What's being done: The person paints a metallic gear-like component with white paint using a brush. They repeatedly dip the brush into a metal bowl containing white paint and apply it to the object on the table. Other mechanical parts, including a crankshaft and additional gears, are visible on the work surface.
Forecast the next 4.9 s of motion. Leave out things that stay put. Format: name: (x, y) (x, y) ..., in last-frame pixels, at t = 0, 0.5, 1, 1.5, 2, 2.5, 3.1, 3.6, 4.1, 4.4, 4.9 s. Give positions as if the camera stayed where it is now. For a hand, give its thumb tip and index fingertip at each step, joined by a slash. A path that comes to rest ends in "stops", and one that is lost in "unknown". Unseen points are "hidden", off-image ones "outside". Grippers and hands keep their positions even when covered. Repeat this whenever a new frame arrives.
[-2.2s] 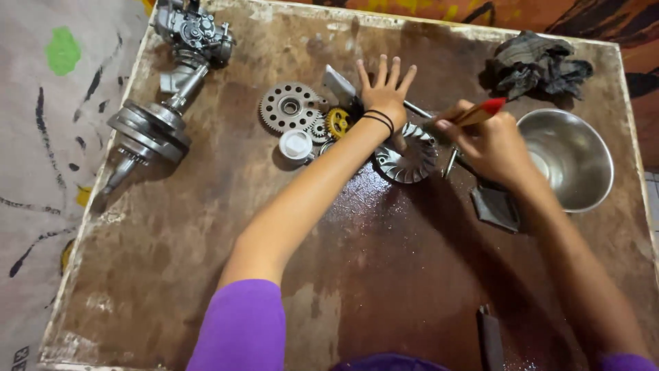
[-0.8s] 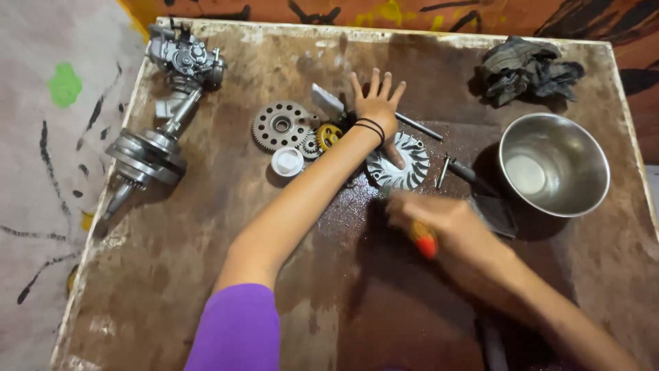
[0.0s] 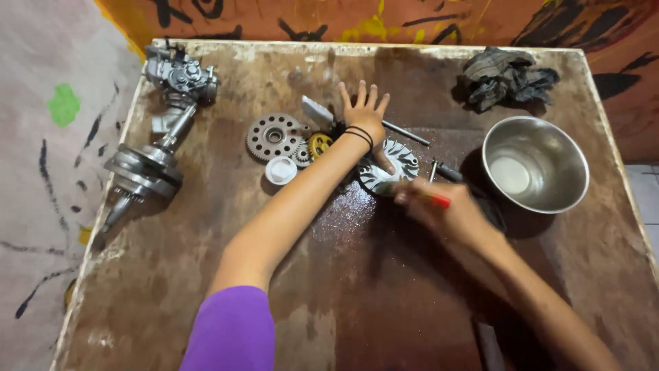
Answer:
paintbrush with red-tipped yellow handle: (412, 193) (407, 204) (393, 241) (394, 217) (393, 205) (378, 259) (398, 212) (407, 210) (427, 184) (412, 188) (434, 171)
left hand: (381, 172)/(385, 95) (380, 164)/(387, 94) (386, 179)/(390, 96) (386, 176)/(394, 97) (385, 176)/(394, 98) (387, 183)/(390, 101) (382, 171)/(396, 99) (382, 161)/(391, 97) (383, 179)/(387, 100) (384, 171)/(379, 98) (380, 143)/(385, 92)
right hand: (401, 200)/(397, 187) (406, 213)/(397, 197) (396, 241)/(383, 225) (386, 223)/(382, 210) (397, 214)/(387, 206) (389, 247)/(376, 237) (397, 211)/(392, 200) (409, 209)/(399, 199) (402, 192)/(400, 184) (404, 199)/(403, 191) (418, 179)/(421, 175)

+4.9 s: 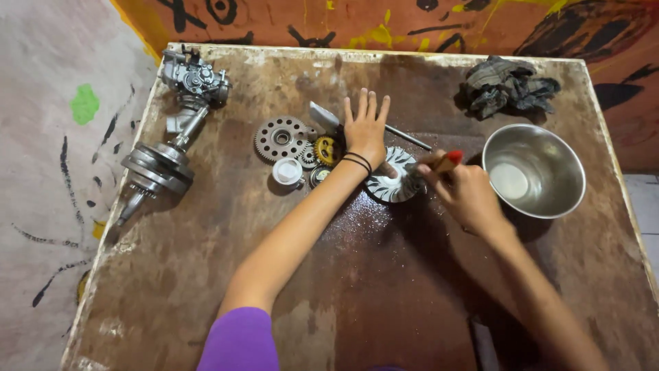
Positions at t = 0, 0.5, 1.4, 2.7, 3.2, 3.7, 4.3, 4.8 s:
paintbrush with red-tipped yellow handle: (432, 170) (407, 205) (409, 197) (403, 216) (404, 216) (393, 217) (426, 164) (410, 204)
left hand: (380, 143)/(386, 93) (390, 175)/(384, 90) (386, 175)/(390, 95) (387, 181)/(392, 100) (387, 181)/(390, 104) (388, 176)/(393, 100) (383, 177)/(393, 107) (381, 173)/(390, 102)
right hand: (416, 178)/(420, 174) (402, 213)/(400, 205) (413, 217)/(400, 199) (407, 217)/(397, 206) (392, 219)/(390, 212) (394, 208)/(397, 200) (416, 174)/(419, 171) (406, 206)/(409, 200)

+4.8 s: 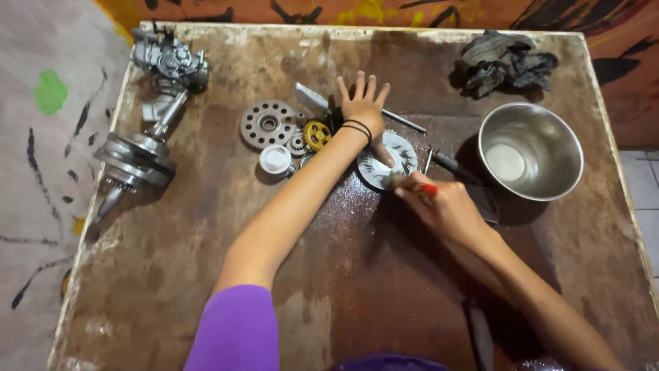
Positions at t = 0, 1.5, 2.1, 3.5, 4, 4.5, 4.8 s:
paintbrush with red-tipped yellow handle: (412, 187) (410, 197) (551, 107) hidden (489, 150) (395, 120) (392, 111)
left hand: (380, 155)/(390, 79) (384, 163)/(383, 76) (394, 163)/(384, 78) (381, 194)/(388, 174) (386, 198)/(392, 166) (405, 203)/(401, 167) (394, 200)/(383, 179)
right hand: (408, 189)/(411, 183) (398, 198)/(400, 193) (523, 111)/(527, 111) unknown

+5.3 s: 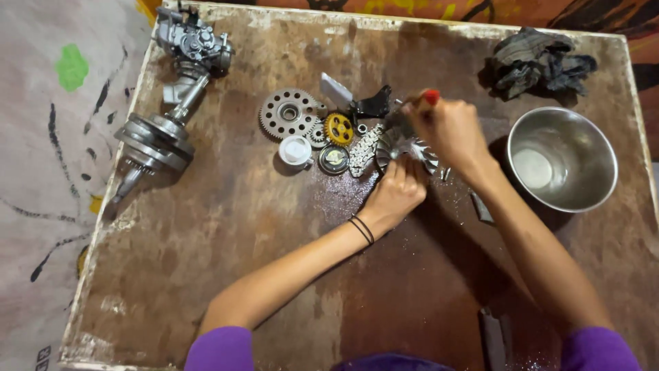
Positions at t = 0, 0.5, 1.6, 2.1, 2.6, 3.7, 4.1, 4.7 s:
paintbrush with red-tipped yellow handle: (414, 111) (384, 153) (395, 139) (456, 106) (414, 128) (452, 158) (452, 190) (440, 194)
left hand: (411, 184)/(408, 171) (423, 189)/(410, 158) (405, 186)/(408, 165) (403, 186)/(411, 163) (405, 192)/(407, 184) (406, 162)/(416, 73) (404, 159)/(427, 67) (406, 161)/(424, 68)
right hand: (400, 118)/(406, 115) (386, 150)/(386, 135) (390, 136)/(389, 126) (434, 111)/(433, 100) (412, 125)/(411, 113) (444, 166)/(438, 148) (447, 197)/(432, 178) (451, 197)/(438, 178)

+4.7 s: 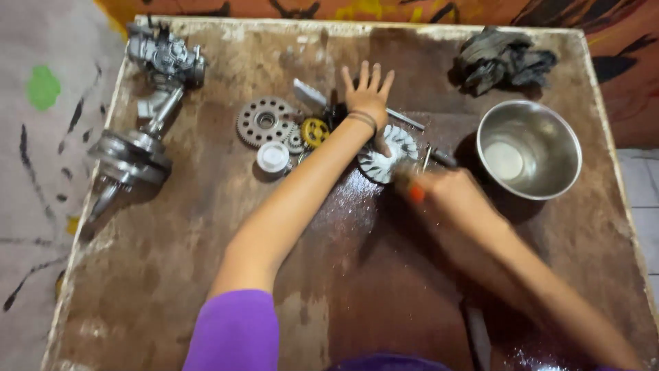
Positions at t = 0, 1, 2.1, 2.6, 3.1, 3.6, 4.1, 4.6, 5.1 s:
paintbrush with red-tipped yellow handle: (411, 182) (421, 153) (404, 171) (423, 157) (411, 179) (423, 206) (423, 161) (392, 233) (429, 161)
silver finned pulley disc: (387, 155) (387, 146) (387, 148) (385, 149) (385, 150) (386, 154) (391, 141) (388, 154) (387, 153)
left hand: (382, 154)/(393, 63) (383, 145)/(373, 61) (385, 129)/(379, 59) (383, 146)/(376, 66) (384, 151)/(378, 68) (380, 149)/(379, 73) (384, 146)/(381, 66) (384, 131)/(383, 77) (384, 127)/(385, 76)
right hand: (421, 185)/(408, 168) (420, 165)/(406, 148) (407, 176)/(397, 158) (402, 173)/(397, 161) (414, 183)/(403, 165) (405, 200)/(389, 181) (417, 190)/(402, 167) (411, 227)/(380, 209) (425, 177)/(409, 159)

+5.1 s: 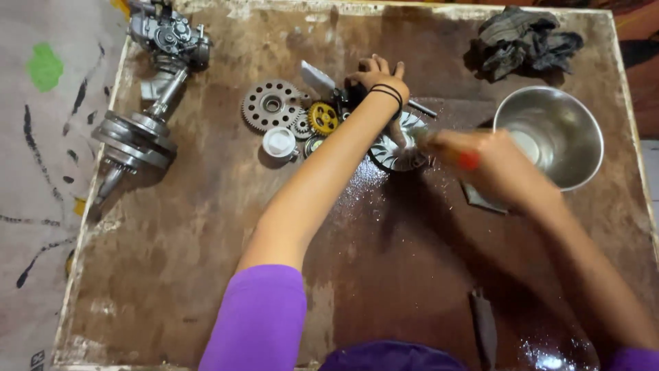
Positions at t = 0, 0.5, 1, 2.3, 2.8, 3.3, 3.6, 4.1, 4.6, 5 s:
paintbrush with red-tipped yellow handle: (446, 150) (460, 115) (446, 79) (458, 117) (421, 190) (447, 153) (436, 173) (430, 164) (454, 148) (453, 145)
left hand: (398, 114)/(400, 59) (407, 109)/(403, 54) (409, 100)/(406, 55) (397, 141)/(401, 59) (401, 128)/(405, 58) (404, 109)/(403, 56) (404, 109)/(403, 59) (406, 110)/(404, 60) (398, 134)/(405, 61) (408, 112)/(405, 58)
right hand: (440, 167)/(424, 148) (446, 133)/(437, 124) (432, 99)/(431, 97) (432, 138)/(430, 133) (424, 195)/(412, 181) (433, 178)/(424, 161) (421, 187)/(411, 170) (433, 176)/(421, 156) (436, 162)/(428, 148) (432, 161)/(425, 152)

